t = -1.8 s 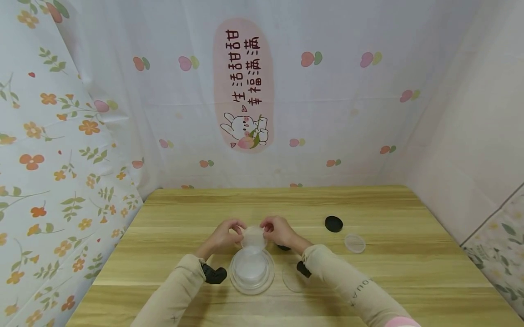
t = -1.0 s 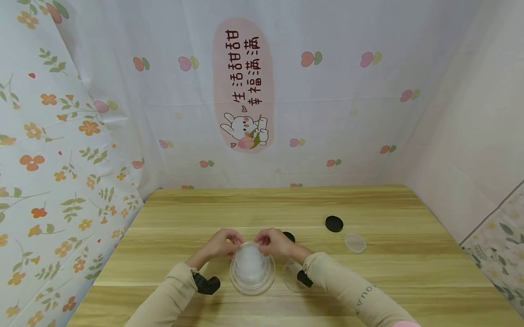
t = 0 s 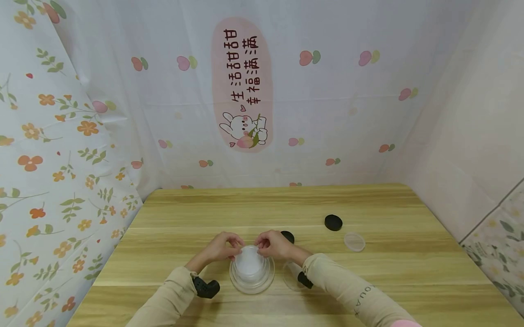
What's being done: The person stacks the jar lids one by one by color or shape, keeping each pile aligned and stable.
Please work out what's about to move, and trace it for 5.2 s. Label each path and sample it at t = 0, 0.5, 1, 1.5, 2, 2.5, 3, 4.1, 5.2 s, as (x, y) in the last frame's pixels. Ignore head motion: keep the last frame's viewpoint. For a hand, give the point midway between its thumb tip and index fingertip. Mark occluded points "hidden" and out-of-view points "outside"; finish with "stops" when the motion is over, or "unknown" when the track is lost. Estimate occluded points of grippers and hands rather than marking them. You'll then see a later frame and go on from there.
clear transparent lid: (294, 276) (294, 276) (294, 276) (294, 276) (297, 274) (303, 273) (316, 263) (316, 252) (278, 237)
left hand: (244, 250) (246, 246) (259, 241) (287, 250) (296, 258) (296, 260) (306, 258) (307, 247) (270, 230)
right hand: (259, 250) (265, 245) (284, 245) (301, 251) (307, 260) (310, 261) (323, 253) (325, 241) (289, 228)

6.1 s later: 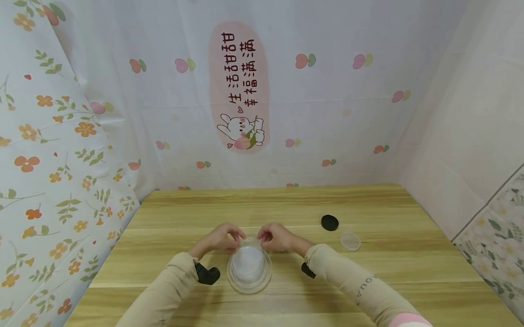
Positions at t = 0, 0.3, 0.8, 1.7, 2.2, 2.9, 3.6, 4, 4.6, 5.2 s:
left hand: (243, 244) (241, 248) (240, 251) (241, 246) (255, 236) (298, 234) (328, 238) (338, 242) (346, 248) (345, 249)
right hand: (263, 244) (261, 248) (259, 250) (261, 250) (285, 246) (330, 234) (359, 233) (359, 236) (358, 238) (356, 239)

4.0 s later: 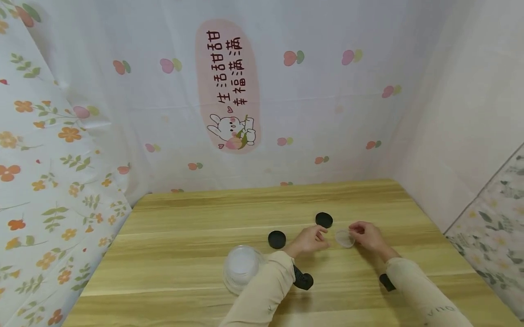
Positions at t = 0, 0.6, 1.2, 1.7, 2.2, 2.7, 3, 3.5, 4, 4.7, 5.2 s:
small translucent lid: (345, 239) (342, 239) (341, 240) (330, 242) (321, 245) (320, 245) (319, 243) (313, 236) (301, 227) (270, 229) (253, 238)
left hand: (332, 240) (340, 246) (339, 246) (326, 245) (316, 245) (315, 245) (314, 243) (308, 233) (296, 224) (265, 224) (251, 233)
right hand: (353, 233) (352, 235) (350, 236) (340, 240) (329, 242) (329, 240) (328, 238) (324, 230) (311, 223) (280, 224) (264, 234)

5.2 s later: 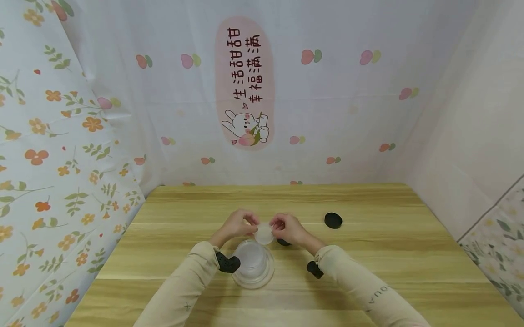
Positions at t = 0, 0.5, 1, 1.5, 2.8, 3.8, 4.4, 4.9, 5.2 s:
small translucent lid: (264, 233) (255, 243) (251, 249) stops
left hand: (261, 229) (252, 238) (247, 244) (247, 245) (261, 234) (312, 227) (329, 228) stops
right hand: (274, 230) (266, 239) (260, 245) (259, 247) (283, 236) (330, 233) (350, 224) (345, 220) (344, 220)

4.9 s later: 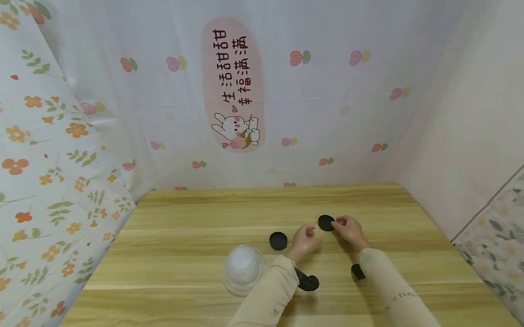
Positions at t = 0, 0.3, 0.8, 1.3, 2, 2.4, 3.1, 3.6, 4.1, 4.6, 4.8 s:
small black lid: (326, 223) (326, 223) (326, 223) (325, 224) (319, 231) (319, 233) (316, 225) (303, 221) (289, 223) (279, 233) (277, 237)
left hand: (323, 235) (323, 234) (325, 230) (325, 230) (318, 235) (318, 237) (314, 227) (300, 221) (286, 221) (276, 230) (274, 233)
right hand: (338, 222) (337, 222) (337, 222) (335, 222) (328, 228) (328, 229) (327, 220) (314, 218) (299, 220) (290, 229) (288, 233)

